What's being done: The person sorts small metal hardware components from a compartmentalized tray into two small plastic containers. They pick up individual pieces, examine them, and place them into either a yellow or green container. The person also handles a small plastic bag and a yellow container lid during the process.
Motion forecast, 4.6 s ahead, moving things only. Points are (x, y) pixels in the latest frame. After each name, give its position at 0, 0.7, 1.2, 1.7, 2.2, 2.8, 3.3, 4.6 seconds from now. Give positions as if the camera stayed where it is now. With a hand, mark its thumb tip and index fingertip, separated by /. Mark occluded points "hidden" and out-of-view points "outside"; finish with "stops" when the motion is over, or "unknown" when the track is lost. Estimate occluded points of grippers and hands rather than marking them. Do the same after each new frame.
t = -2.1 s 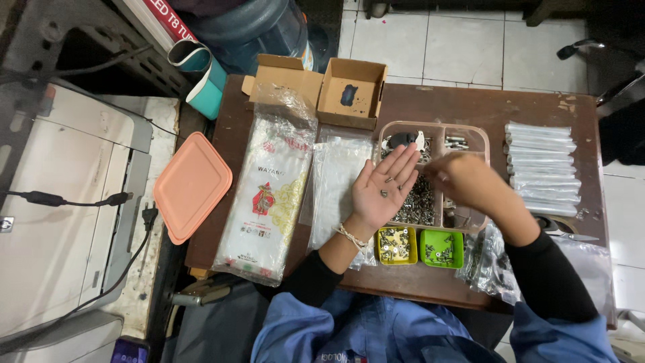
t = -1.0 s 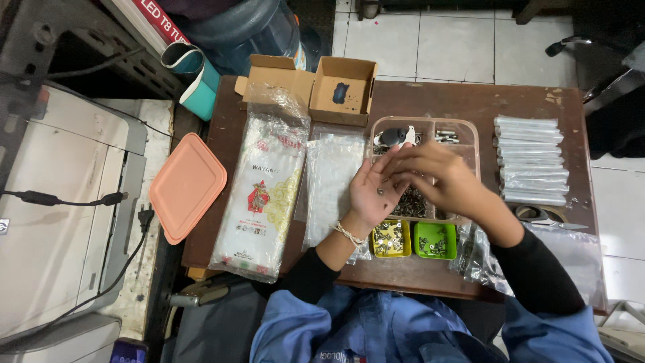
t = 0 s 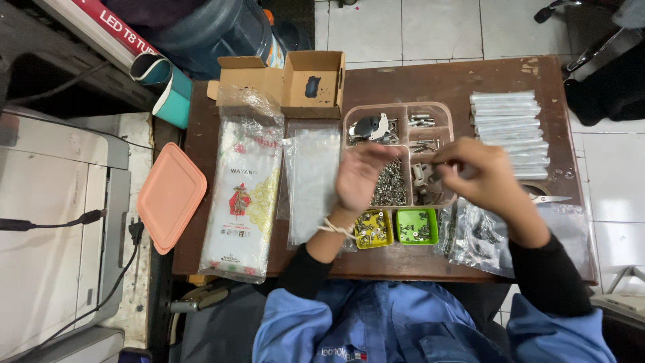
few small metal screws: hidden hidden (373, 168) (360, 175) (360, 175) hidden hidden hidden
left hand: (344, 153)/(385, 147) (330, 136)/(356, 128) (335, 139)/(366, 125) (339, 144)/(368, 129) (336, 144)/(369, 128) (402, 167)/(451, 174) (343, 141)/(379, 120) (327, 138)/(363, 123)
right hand: (436, 168)/(436, 164) (382, 186)/(377, 186) (378, 173)/(371, 170) (362, 167)/(353, 167) (367, 175)/(353, 170) (451, 158)/(443, 152) (440, 158)/(431, 152) (370, 160)/(354, 155)

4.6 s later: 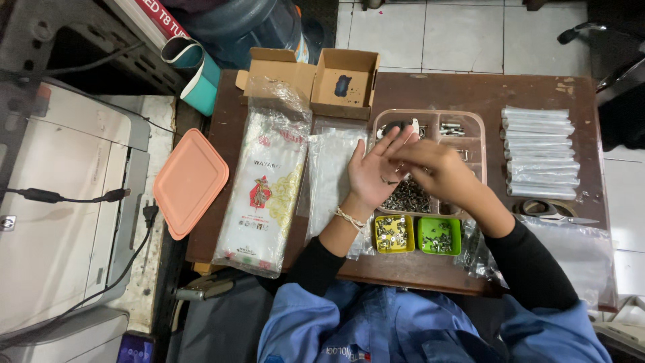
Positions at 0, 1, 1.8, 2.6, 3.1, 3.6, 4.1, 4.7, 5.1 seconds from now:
few small metal screws: (390, 178) (380, 175) (379, 174) (378, 174) (379, 175) (375, 176) (375, 176) (423, 206) hidden
left hand: (359, 138)/(398, 127) (345, 142)/(371, 125) (347, 143)/(375, 130) (347, 142)/(375, 129) (349, 144)/(376, 130) (348, 144)/(368, 131) (345, 144)/(367, 131) (415, 169)/(454, 168) (436, 193)/(472, 180)
right hand: (405, 165)/(390, 159) (408, 168)/(402, 164) (413, 192)/(410, 190) (409, 188)/(407, 186) (410, 172)/(408, 168) (418, 164)/(415, 157) (404, 180)/(405, 179) (478, 176)/(479, 177) (483, 218)/(481, 215)

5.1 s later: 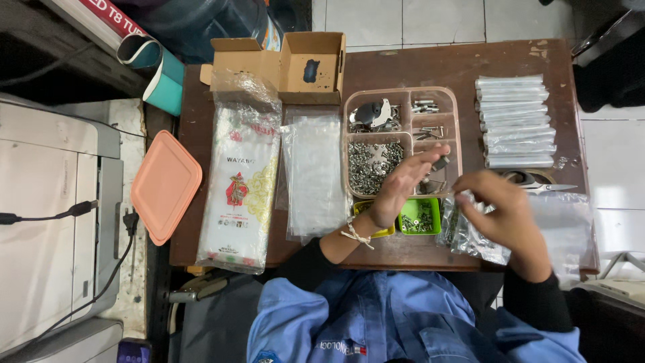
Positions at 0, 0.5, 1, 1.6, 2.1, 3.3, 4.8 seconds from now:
small clear plastic bag: hidden hidden hidden hidden hidden (313, 184) (335, 216)
left hand: (403, 176)/(440, 158) (297, 141)/(320, 116) (284, 135)/(300, 117) (286, 135)/(304, 117) (283, 150)/(295, 140) (337, 218)/(328, 208) (351, 197)/(336, 207)
right hand: (456, 196)/(455, 193) (434, 172)/(426, 164) (405, 168)/(398, 161) (396, 172)/(396, 167) (425, 198)/(409, 180) (439, 227)/(438, 204) (339, 224)/(342, 200)

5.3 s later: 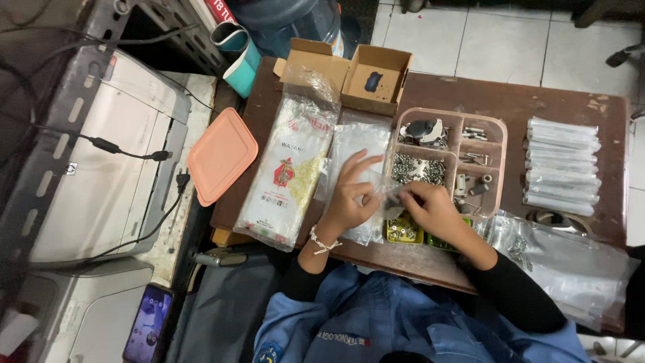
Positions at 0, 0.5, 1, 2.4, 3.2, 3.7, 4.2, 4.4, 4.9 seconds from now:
small yellow plastic container: (404, 229) (404, 226) (418, 225) (407, 172) (398, 170) (393, 167) stops
small clear plastic bag: (385, 203) (372, 202) (375, 202) (387, 199) (384, 200) stops
left hand: (382, 195)/(362, 203) (377, 188)/(359, 200) (375, 187)/(368, 190) (383, 173)/(380, 181) (380, 174)/(385, 182) (380, 173)/(386, 180) stops
right hand: (402, 196)/(397, 194) (417, 247)/(421, 237) (420, 250)/(430, 247) (414, 198)/(397, 185) (405, 196)/(385, 186) (402, 197)/(384, 188) (406, 200)/(384, 190) stops

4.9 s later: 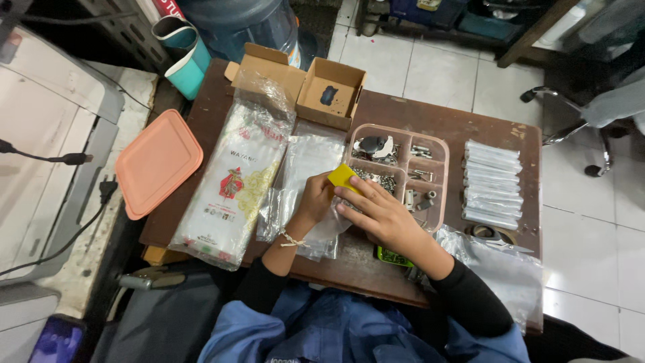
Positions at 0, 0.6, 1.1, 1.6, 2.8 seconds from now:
small yellow plastic container: (344, 178) (345, 177) (376, 199) (356, 242) (357, 238)
small clear plastic bag: (331, 217) (330, 218) (339, 209) (335, 209) (329, 186)
left hand: (334, 184)/(340, 192) (334, 184)/(340, 192) (335, 187)/(337, 197) (337, 185)/(342, 194) (314, 175)/(315, 176)
right hand: (362, 216)/(333, 207) (361, 216)/(335, 207) (383, 224)/(386, 207) (362, 266)/(370, 251) (338, 195)/(334, 194)

